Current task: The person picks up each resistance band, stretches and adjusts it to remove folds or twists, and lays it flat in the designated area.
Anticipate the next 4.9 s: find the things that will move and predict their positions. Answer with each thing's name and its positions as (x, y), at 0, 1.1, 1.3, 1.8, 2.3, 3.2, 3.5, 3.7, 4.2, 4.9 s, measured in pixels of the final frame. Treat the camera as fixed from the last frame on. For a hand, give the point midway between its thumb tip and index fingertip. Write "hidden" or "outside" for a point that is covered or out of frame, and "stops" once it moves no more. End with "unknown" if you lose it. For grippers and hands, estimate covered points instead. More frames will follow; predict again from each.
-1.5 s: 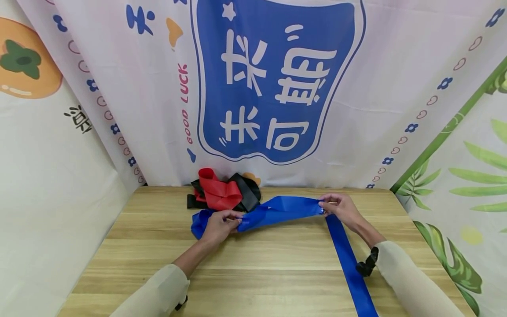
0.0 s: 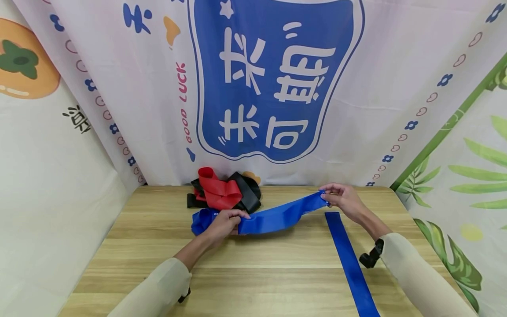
blue resistance band: (284, 217) (284, 217) (284, 217) (284, 214) (284, 214) (287, 215) (286, 215) (285, 214) (286, 216) (293, 221)
left hand: (238, 220) (240, 219) (240, 218) (248, 219) (245, 215) (238, 210) (236, 207) (235, 202) (236, 197) (245, 201)
right hand: (313, 193) (313, 193) (312, 194) (313, 194) (315, 195) (320, 207) (321, 211) (322, 214) (323, 224) (324, 230)

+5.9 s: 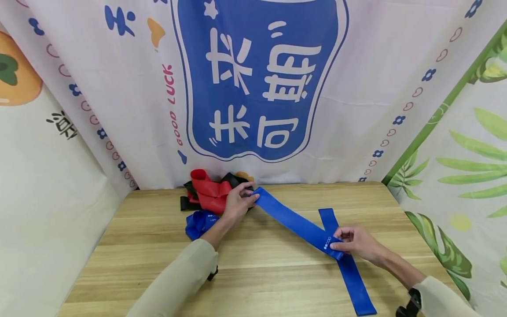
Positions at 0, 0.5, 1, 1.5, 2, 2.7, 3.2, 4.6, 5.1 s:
blue resistance band: (295, 224) (305, 230) (312, 235) (316, 242) (319, 247) (323, 249) (323, 252) (320, 255) (320, 255)
left hand: (252, 189) (263, 191) (273, 195) (284, 200) (292, 202) (298, 202) (300, 205) (288, 202) (269, 201)
right hand: (326, 245) (331, 255) (331, 255) (334, 273) (334, 285) (332, 288) (333, 292) (312, 257) (290, 245)

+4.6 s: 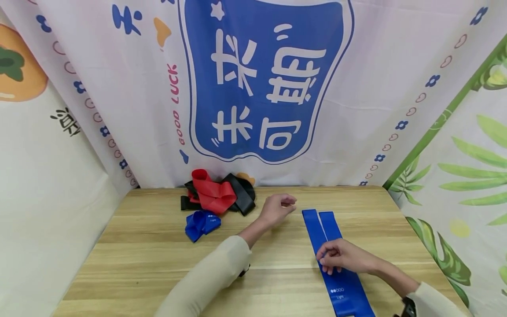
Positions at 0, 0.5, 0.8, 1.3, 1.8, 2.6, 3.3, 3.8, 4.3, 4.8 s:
blue resistance band: (201, 225) (201, 225) (201, 225) (201, 225) (201, 225) (201, 225) (205, 225) (207, 227) (210, 228) (213, 229)
left hand: (289, 204) (270, 202) (256, 202) (236, 204) (217, 205) (191, 211) (191, 216) (189, 220) (187, 224) (193, 223)
right hand: (312, 259) (290, 248) (279, 243) (258, 235) (245, 223) (222, 220) (210, 223) (217, 219) (225, 216) (229, 212)

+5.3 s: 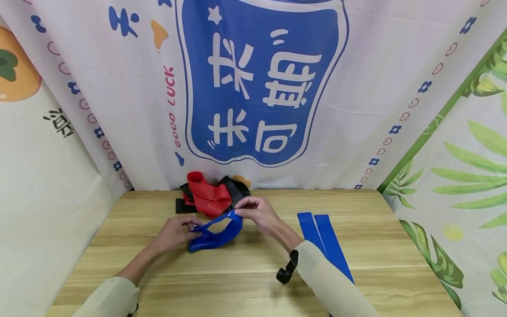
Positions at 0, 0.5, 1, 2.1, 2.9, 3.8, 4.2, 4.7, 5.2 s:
blue resistance band: (216, 236) (226, 231) (230, 239) (233, 225) (234, 220) (236, 214) (241, 210) (246, 207) (249, 213)
left hand: (195, 231) (199, 225) (203, 227) (199, 220) (196, 217) (190, 206) (192, 198) (195, 190) (201, 196)
right hand: (229, 210) (236, 203) (239, 198) (248, 191) (260, 188) (272, 198) (277, 207) (282, 213) (284, 217)

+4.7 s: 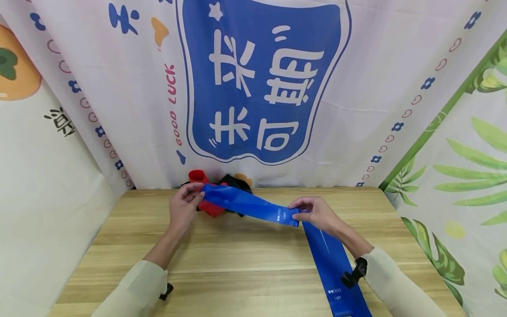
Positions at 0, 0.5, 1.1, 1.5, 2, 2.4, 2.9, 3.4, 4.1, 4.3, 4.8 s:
blue resistance band: (250, 205) (253, 212) (254, 217) (255, 216) (257, 219) (261, 220) (265, 225) (273, 232) (287, 241) (291, 245) (297, 246)
left hand: (197, 189) (203, 194) (205, 199) (207, 200) (208, 204) (209, 205) (217, 200) (229, 200) (251, 200) (258, 202) (267, 202)
right hand: (283, 212) (286, 215) (286, 217) (288, 219) (291, 220) (296, 221) (299, 231) (303, 249) (312, 270) (315, 274) (315, 276)

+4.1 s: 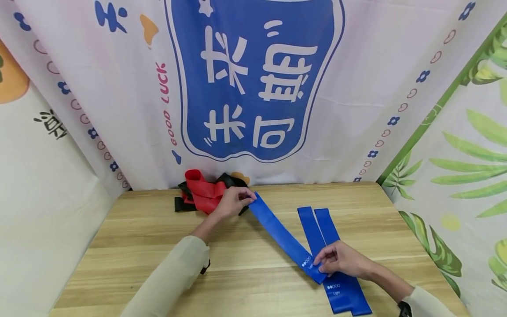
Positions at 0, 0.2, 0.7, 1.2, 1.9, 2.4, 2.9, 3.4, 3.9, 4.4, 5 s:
blue resistance band: (284, 239) (288, 243) (295, 244) (296, 245) (299, 248) (301, 249) (302, 252) (303, 254) (303, 257) stops
left hand: (248, 199) (255, 200) (265, 200) (271, 200) (278, 202) (281, 203) (282, 205) (283, 207) (283, 208) (281, 202) (256, 191)
right hand: (310, 267) (313, 271) (314, 273) (312, 276) (311, 283) (312, 285) (313, 291) (314, 295) (313, 298) (306, 279) (286, 251)

